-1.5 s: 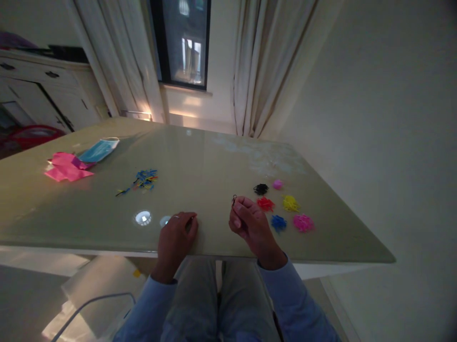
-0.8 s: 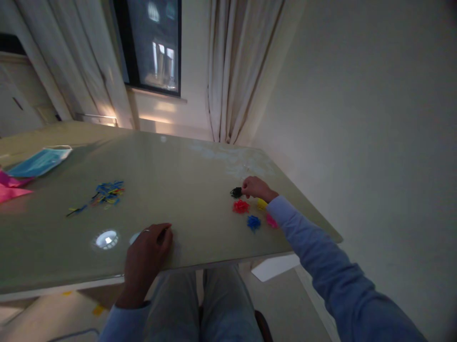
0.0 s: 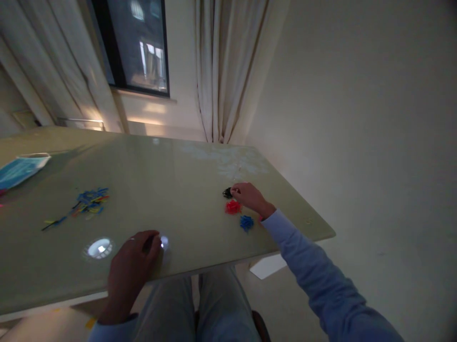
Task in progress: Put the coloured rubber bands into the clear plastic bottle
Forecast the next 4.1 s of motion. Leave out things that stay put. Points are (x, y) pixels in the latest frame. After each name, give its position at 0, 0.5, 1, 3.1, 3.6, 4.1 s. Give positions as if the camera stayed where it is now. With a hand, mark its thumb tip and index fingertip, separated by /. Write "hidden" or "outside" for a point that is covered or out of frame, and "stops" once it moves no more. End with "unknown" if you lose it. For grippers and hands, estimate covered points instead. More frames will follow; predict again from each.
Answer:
left hand: (156, 237)/(157, 236) (144, 229)/(146, 232) (92, 215)/(91, 214) (246, 218)/(249, 217) (241, 220)/(244, 219) (211, 208)/(211, 207)
right hand: (232, 193)/(231, 198) (193, 226)/(189, 229) (194, 226)/(191, 228) unknown

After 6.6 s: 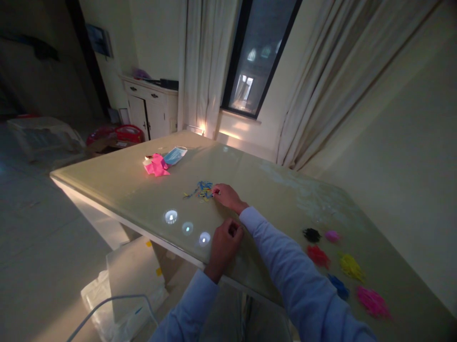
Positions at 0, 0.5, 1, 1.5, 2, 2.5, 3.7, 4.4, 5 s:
blue rubber band: hidden hidden hidden hidden (236, 202) (329, 251) (339, 285) hidden hidden
left hand: (240, 228)/(239, 231) (239, 227)/(239, 231) (239, 227)/(239, 231) (239, 227)/(238, 231) (238, 226)/(237, 230) (237, 226)/(231, 227) (240, 232)/(231, 228) (241, 230)/(234, 230) (214, 210)/(213, 210)
right hand: (215, 194)/(212, 196) (216, 193)/(213, 194) (210, 194)/(209, 199) (213, 192)/(211, 195) (240, 197)/(238, 204) (334, 249)/(330, 256) (342, 282)/(335, 284) (275, 262)/(271, 262) (270, 254)/(264, 255)

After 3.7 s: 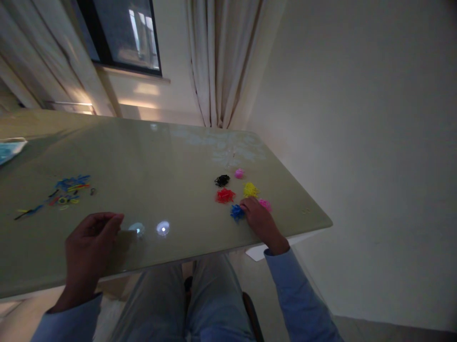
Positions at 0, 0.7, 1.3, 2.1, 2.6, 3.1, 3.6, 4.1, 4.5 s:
left hand: (125, 218)/(117, 219) (125, 215)/(121, 219) (80, 209)/(85, 209) (24, 211)/(31, 202) (26, 210)/(43, 208) (32, 210)/(48, 208) (31, 209)/(48, 205) (33, 208)/(52, 203) (33, 210)/(49, 209)
right hand: (242, 205)/(239, 209) (174, 225)/(172, 227) (170, 220)/(169, 223) stops

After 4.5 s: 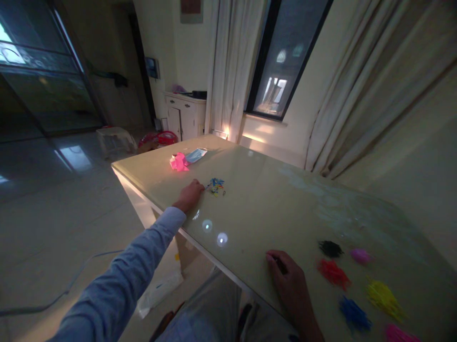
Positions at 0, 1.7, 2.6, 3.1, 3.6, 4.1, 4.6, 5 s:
left hand: (202, 190)/(204, 192) (364, 302)/(346, 292) unknown

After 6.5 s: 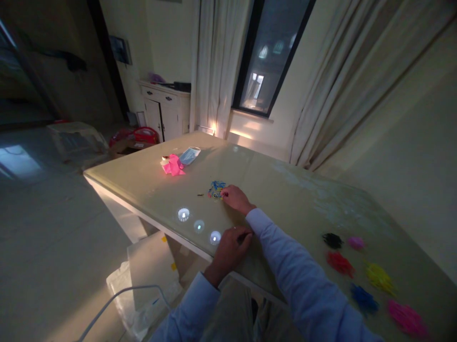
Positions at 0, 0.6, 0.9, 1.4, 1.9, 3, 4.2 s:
blue rubber band: hidden (228, 197) (249, 209) (354, 263) (399, 293) hidden hidden
left hand: (250, 234)/(254, 237) (250, 233)/(253, 237) (249, 233)/(252, 236) (248, 235)/(245, 233) (248, 239)/(243, 235) (251, 239)/(246, 236) (207, 198)/(207, 191)
right hand: (224, 196)/(220, 198) (233, 196)/(230, 199) (253, 213)/(251, 217) (358, 270)/(350, 273) (413, 304)/(396, 304) (392, 310)/(383, 305) (296, 257)/(292, 254)

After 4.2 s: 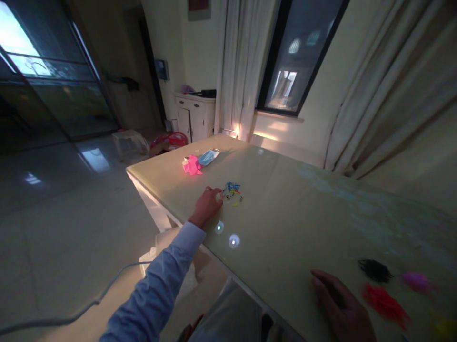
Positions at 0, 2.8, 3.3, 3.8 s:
left hand: (219, 198)/(221, 191) outside outside (374, 316)/(371, 307)
right hand: (314, 279)/(311, 275) (299, 272)/(295, 265) (297, 273)/(294, 267) (306, 277)/(298, 270)

